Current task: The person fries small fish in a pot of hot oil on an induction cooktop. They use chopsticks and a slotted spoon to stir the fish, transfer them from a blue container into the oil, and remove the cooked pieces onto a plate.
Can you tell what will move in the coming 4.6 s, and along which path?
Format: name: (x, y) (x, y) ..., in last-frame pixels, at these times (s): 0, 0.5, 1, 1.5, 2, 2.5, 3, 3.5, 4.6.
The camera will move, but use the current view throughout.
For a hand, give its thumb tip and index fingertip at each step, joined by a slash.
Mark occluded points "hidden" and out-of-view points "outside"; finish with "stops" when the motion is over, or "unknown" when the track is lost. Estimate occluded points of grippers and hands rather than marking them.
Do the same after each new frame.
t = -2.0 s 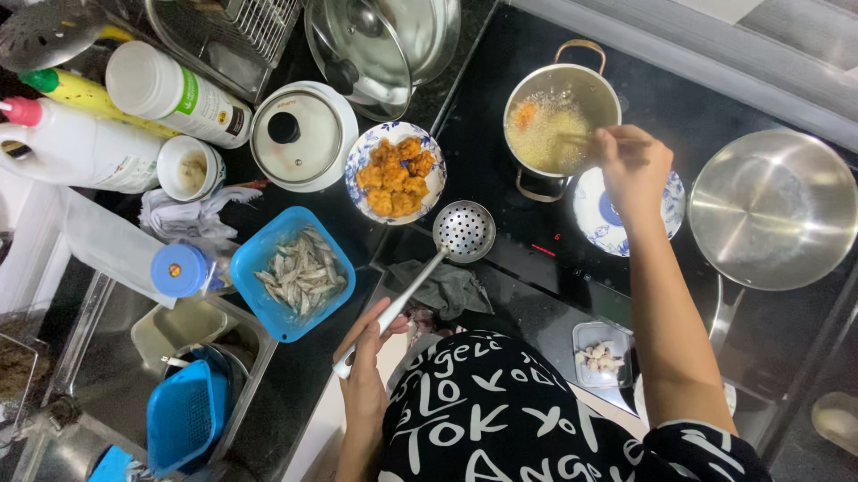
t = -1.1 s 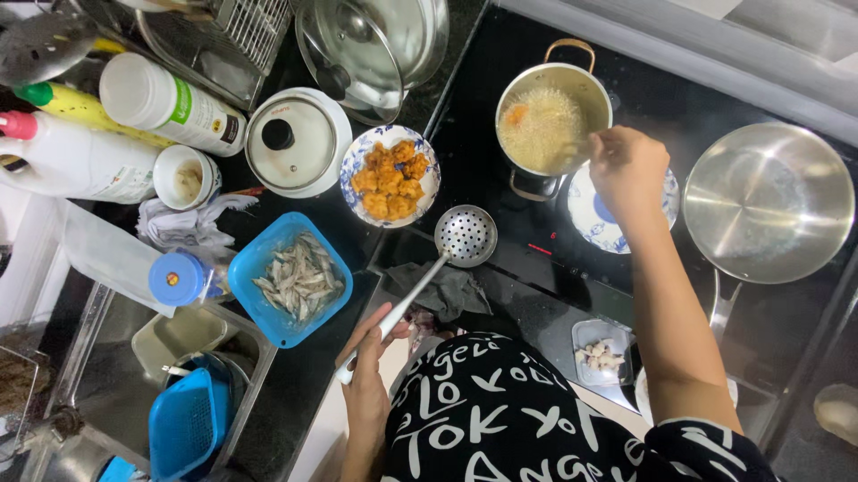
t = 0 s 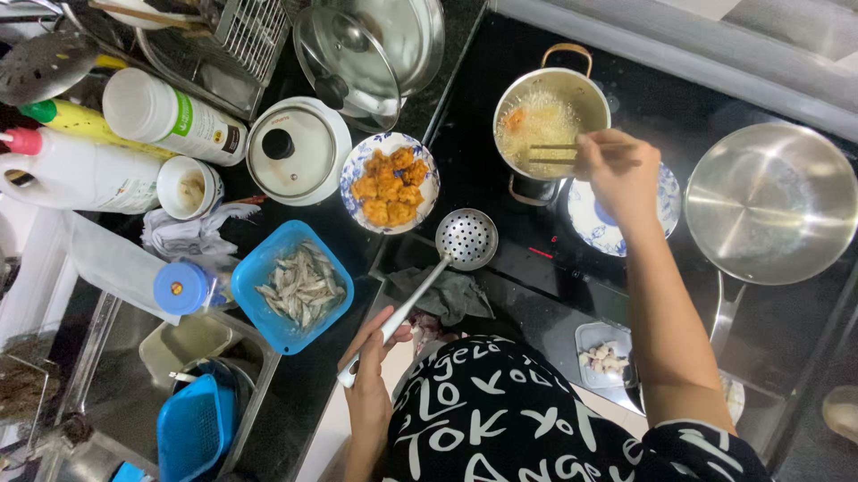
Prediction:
wooden cooking chopsticks: (579, 154) (604, 140) (583, 155) (582, 168) (589, 157) (605, 143) (605, 137) (613, 128) (516, 205)
metal slotted spoon: (432, 277) (433, 278) (434, 277) (432, 278) (435, 280) (437, 276) (435, 275) (434, 275) (360, 297)
left hand: (374, 334)/(387, 312) (375, 336)/(388, 312) (379, 333)/(392, 313) (382, 331)/(393, 313) (384, 329)/(397, 312) (380, 332)/(394, 312) (378, 332)/(391, 311) (375, 332)/(390, 311) (297, 381)/(319, 359)
right hand: (580, 139)/(579, 138) (630, 121)/(614, 130) (591, 142)/(592, 143) (602, 142)/(602, 147) (600, 138)/(606, 144) (609, 136)/(612, 139) (599, 125)/(606, 129) (609, 125)/(607, 129) (536, 212)/(525, 220)

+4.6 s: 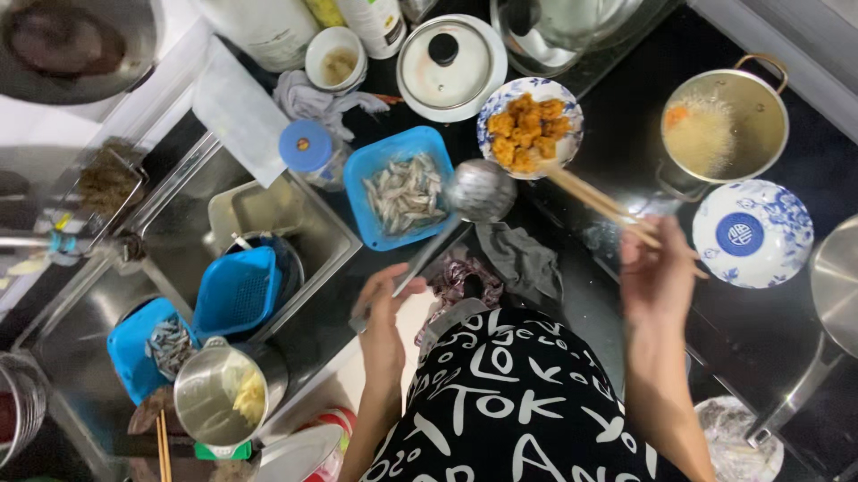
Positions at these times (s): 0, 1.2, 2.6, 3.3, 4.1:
wooden cooking chopsticks: (619, 214) (452, 235) (471, 189) stops
metal slotted spoon: (442, 236) (389, 215) (416, 202) stops
bunch of pale yellow food strips: (249, 395) (249, 395) (249, 395) (265, 355) (260, 351)
left hand: (384, 279)/(404, 270) (375, 270)/(381, 255) (257, 402)/(244, 400) (265, 403)/(258, 399) (258, 410)/(257, 405)
right hand: (671, 219)/(655, 223) (506, 284)/(500, 263) (294, 361)/(276, 365) (283, 354)/(275, 338) (293, 343)/(276, 339)

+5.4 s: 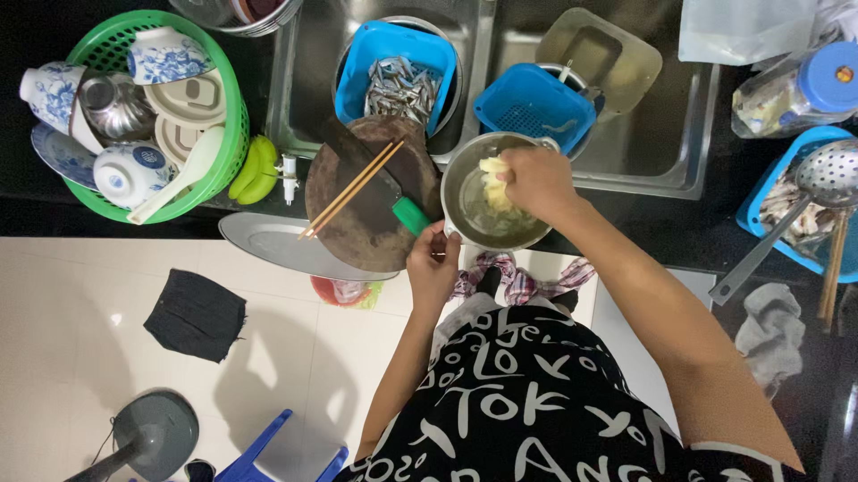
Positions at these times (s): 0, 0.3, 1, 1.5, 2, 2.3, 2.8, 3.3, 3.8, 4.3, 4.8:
gray cloth: (772, 335) (772, 335) (772, 335) (772, 335) (772, 335) (772, 335) (772, 335) (772, 335) (763, 313) (772, 318) (750, 344)
bunch of pale yellow food strips: (497, 183) (493, 193) (489, 208) (484, 213) (473, 205) (474, 205) (477, 205) (536, 217) stops
left hand: (455, 234)/(450, 223) (455, 234)/(449, 223) (454, 236)/(449, 224) (454, 237)/(449, 227) (454, 238)/(448, 226) (454, 240)/(449, 230) (445, 250)/(428, 229) (507, 259)/(503, 232) (652, 364)/(675, 350) (784, 441)/(811, 430) (741, 423)/(757, 407)
right hand: (504, 177)/(507, 170) (510, 198)/(509, 194) (497, 223)/(482, 198) (502, 223)/(484, 206) (486, 223)/(479, 198) (478, 226)/(471, 197) (479, 207)/(481, 195) (627, 315)/(634, 302) (758, 350)/(790, 343) (787, 372)/(833, 365) (786, 334)/(831, 295)

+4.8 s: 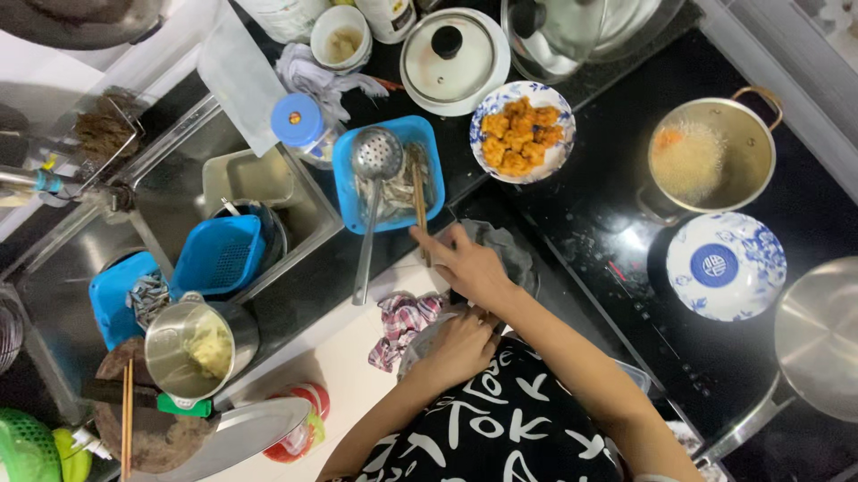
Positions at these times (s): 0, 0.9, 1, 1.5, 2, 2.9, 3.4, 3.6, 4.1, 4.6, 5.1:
wooden cooking chopsticks: (420, 204) (637, 270) (684, 290) (767, 323) (746, 216) (748, 202) (750, 218) (754, 227) (764, 228) (758, 230) (696, 221)
golden fried piece: (666, 139) (666, 139) (666, 139) (666, 139) (666, 139) (717, 146) (724, 149) (737, 159) (745, 158) (736, 161) (641, 154)
left hand: (494, 341)/(498, 319) (519, 338)/(525, 322) (523, 338)/(529, 320) (518, 284)/(518, 262) stops
right hand: (441, 269)/(420, 234) (711, 297)/(690, 291) (766, 335)/(736, 320) (842, 375)/(815, 350) (775, 232)/(764, 226) (796, 210)/(769, 206) (795, 263)/(777, 258) (794, 271)/(769, 259) (810, 275)/(789, 266) (803, 277)/(790, 273) (755, 248)/(737, 244)

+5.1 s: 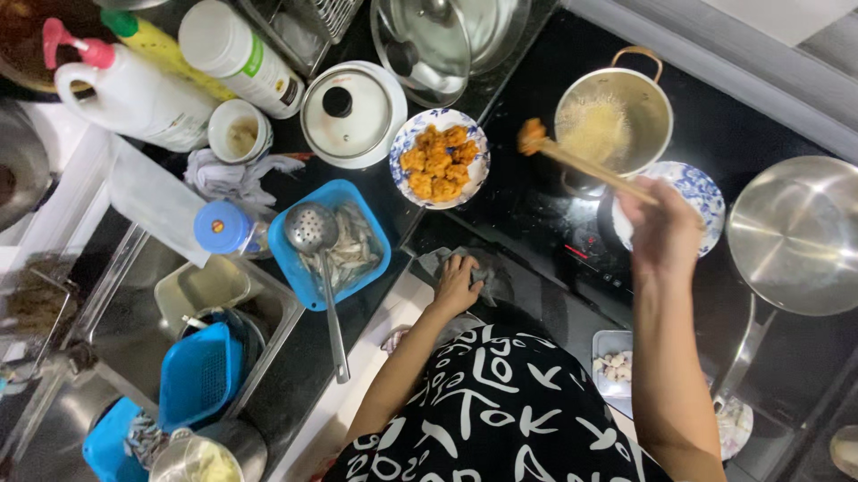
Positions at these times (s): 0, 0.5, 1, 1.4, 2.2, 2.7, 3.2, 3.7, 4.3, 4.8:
wooden cooking chopsticks: (606, 175) (519, 193) (651, 179) (692, 198) (647, 141) (633, 148) (652, 151) (665, 154) (652, 159) (662, 155)
golden fried piece: (532, 137) (465, 156) hidden hidden hidden hidden hidden hidden hidden hidden
left hand: (480, 285)/(475, 266) (479, 283)/(476, 265) (483, 285)/(477, 264) (478, 308)/(467, 266) (469, 323)/(464, 298) stops
right hand: (659, 184)/(644, 185) (535, 184)/(525, 184) (712, 197)/(693, 195) (727, 209)/(725, 209) (650, 134)/(650, 138) (644, 141)/(639, 143) (654, 142)/(653, 146) (669, 148)/(666, 152) (655, 142)/(658, 146) (670, 135)/(670, 145)

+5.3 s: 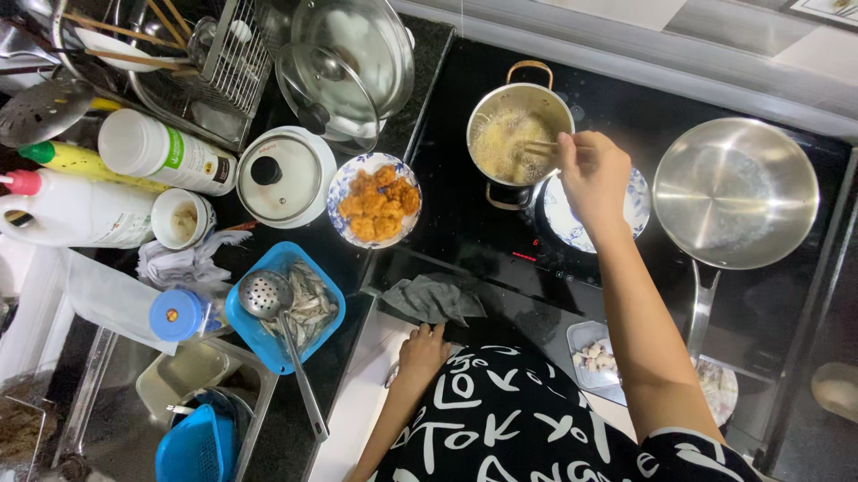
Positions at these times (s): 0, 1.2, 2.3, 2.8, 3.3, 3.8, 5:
wooden cooking chopsticks: (560, 149) (552, 150) (562, 134) (589, 166) (596, 165) (580, 157) (581, 142)
left hand: (449, 348)/(441, 324) (448, 347)/(440, 324) (446, 348)/(438, 325) (475, 314)/(474, 302) (525, 310)/(534, 301) (501, 286)/(507, 280) (493, 193)/(491, 206)
right hand: (561, 137)/(562, 144) (551, 138)/(554, 141) (561, 128)/(565, 130) (614, 160)/(604, 166) (602, 159)/(600, 162) (580, 143)/(581, 150) (593, 136)/(587, 138)

